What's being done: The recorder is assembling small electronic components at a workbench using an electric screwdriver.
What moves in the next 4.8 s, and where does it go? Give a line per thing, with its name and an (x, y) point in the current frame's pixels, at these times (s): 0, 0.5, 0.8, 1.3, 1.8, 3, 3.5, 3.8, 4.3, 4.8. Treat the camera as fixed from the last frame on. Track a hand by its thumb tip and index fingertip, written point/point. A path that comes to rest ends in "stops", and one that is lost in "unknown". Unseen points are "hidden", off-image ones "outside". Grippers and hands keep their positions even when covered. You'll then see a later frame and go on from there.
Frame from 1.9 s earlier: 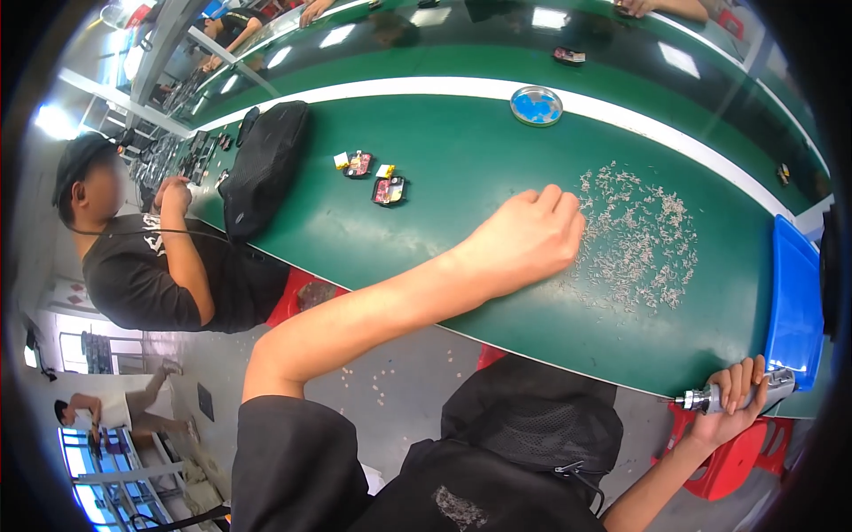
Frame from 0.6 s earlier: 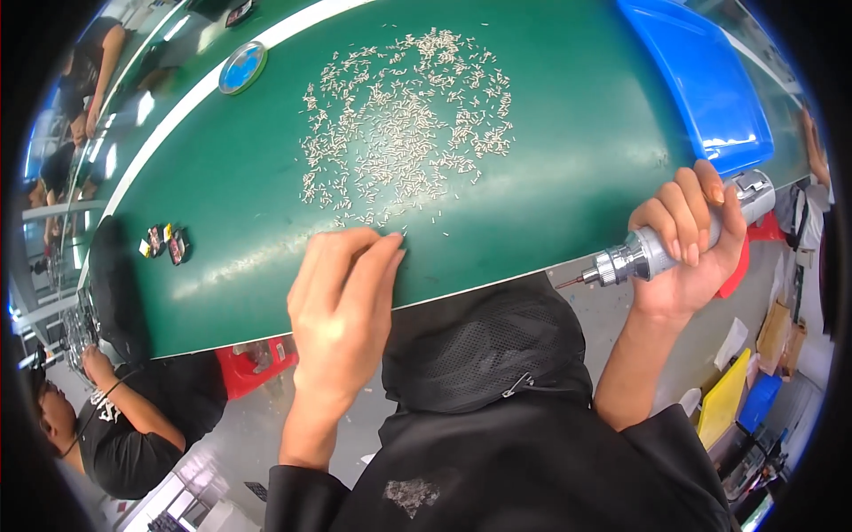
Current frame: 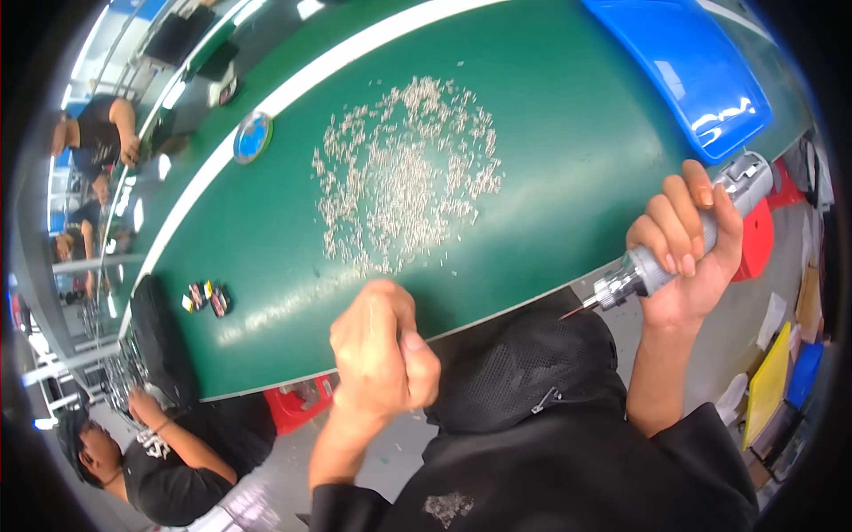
grey electric screwdriver: (682, 245) (683, 257) (676, 264) (662, 276) (649, 244) (669, 249) (668, 286) (674, 285) (732, 232) (716, 205)
small black electronic component with yellow tab: hidden hidden hidden hidden hidden hidden (617, 243) (617, 248) (605, 258) (606, 258)
left hand: (417, 325)/(412, 322) (474, 326)/(488, 326) (494, 340)/(512, 336) (503, 330)/(507, 330) (491, 310)/(486, 277) (428, 149)/(445, 94) (563, 274)/(601, 229) (570, 276)/(592, 239) (559, 289)/(579, 250) (559, 287)/(583, 247)
right hand: (727, 185)/(716, 203) (754, 172)/(741, 202) (757, 187)/(739, 211) (761, 207)/(737, 234) (723, 174)/(709, 197) (700, 210)/(686, 228) (670, 275)/(658, 289) (652, 279)/(638, 289) (792, 191)/(760, 210) (777, 150)/(740, 174)

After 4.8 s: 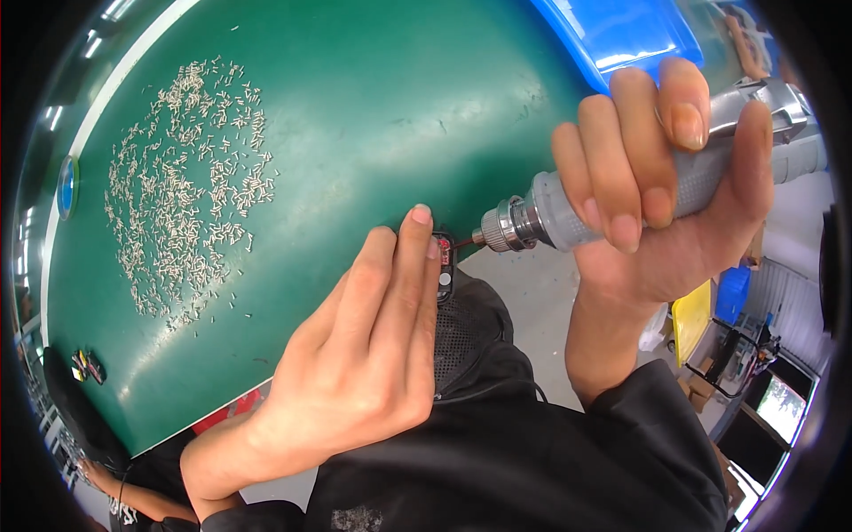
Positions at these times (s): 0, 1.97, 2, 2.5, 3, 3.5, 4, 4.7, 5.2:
grey electric screwdriver: (639, 189) (561, 202) (563, 208) (554, 347) (516, 366) (522, 343) (531, 250) (541, 172) (553, 166)
small black electronic component with yellow tab: (442, 265) (66, 323) stops
small black electronic component with yellow tab: hidden hidden hidden hidden hidden hidden hidden (106, 55) (122, 37)
left hand: (389, 300)/(410, 248) (128, 318)/(120, 319) (142, 330)/(133, 331) (290, 430)/(306, 420) (291, 440)/(321, 425) (319, 390)/(321, 395) (308, 369)/(321, 333) (114, 57)/(94, 67) (114, 63)/(119, 29)
right hand: (767, 114)/(701, 145) (629, 128)/(610, 163) (627, 129)/(609, 164) (784, 256)/(735, 310) (750, 260)/(689, 332) (755, 280)/(692, 318) (685, 124)/(657, 169) (571, 124)/(548, 148) (527, 150)/(515, 171)

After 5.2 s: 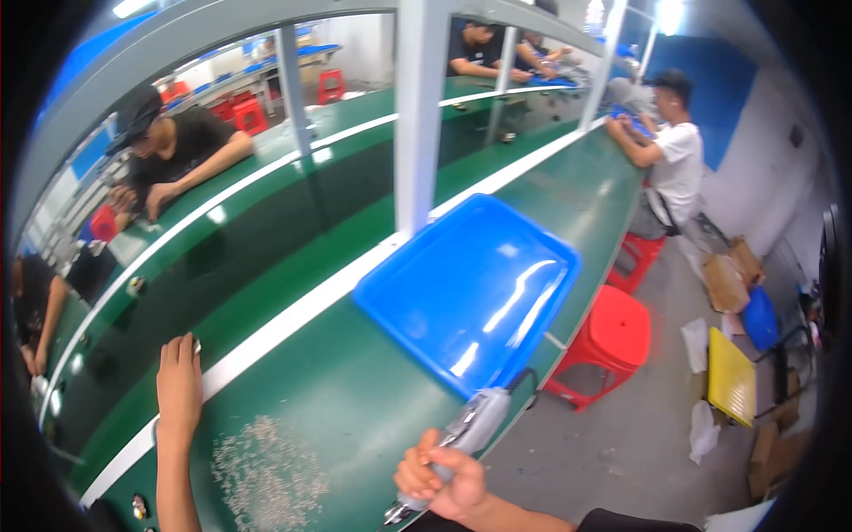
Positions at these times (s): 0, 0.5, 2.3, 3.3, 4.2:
grey electric screwdriver: (450, 452) (486, 481) (471, 447) (401, 322) (346, 322)
small black electronic component with yellow tab: (196, 347) (430, 460) (435, 485) outside hidden
left hand: (195, 366)/(192, 341) (412, 485)/(421, 456) (406, 504)/(415, 479) (191, 527)/(166, 502) unknown
right hand: (435, 450)/(431, 461) (478, 477)/(472, 493) (488, 408)/(472, 443) (410, 271)/(389, 283) (333, 292)/(300, 307)

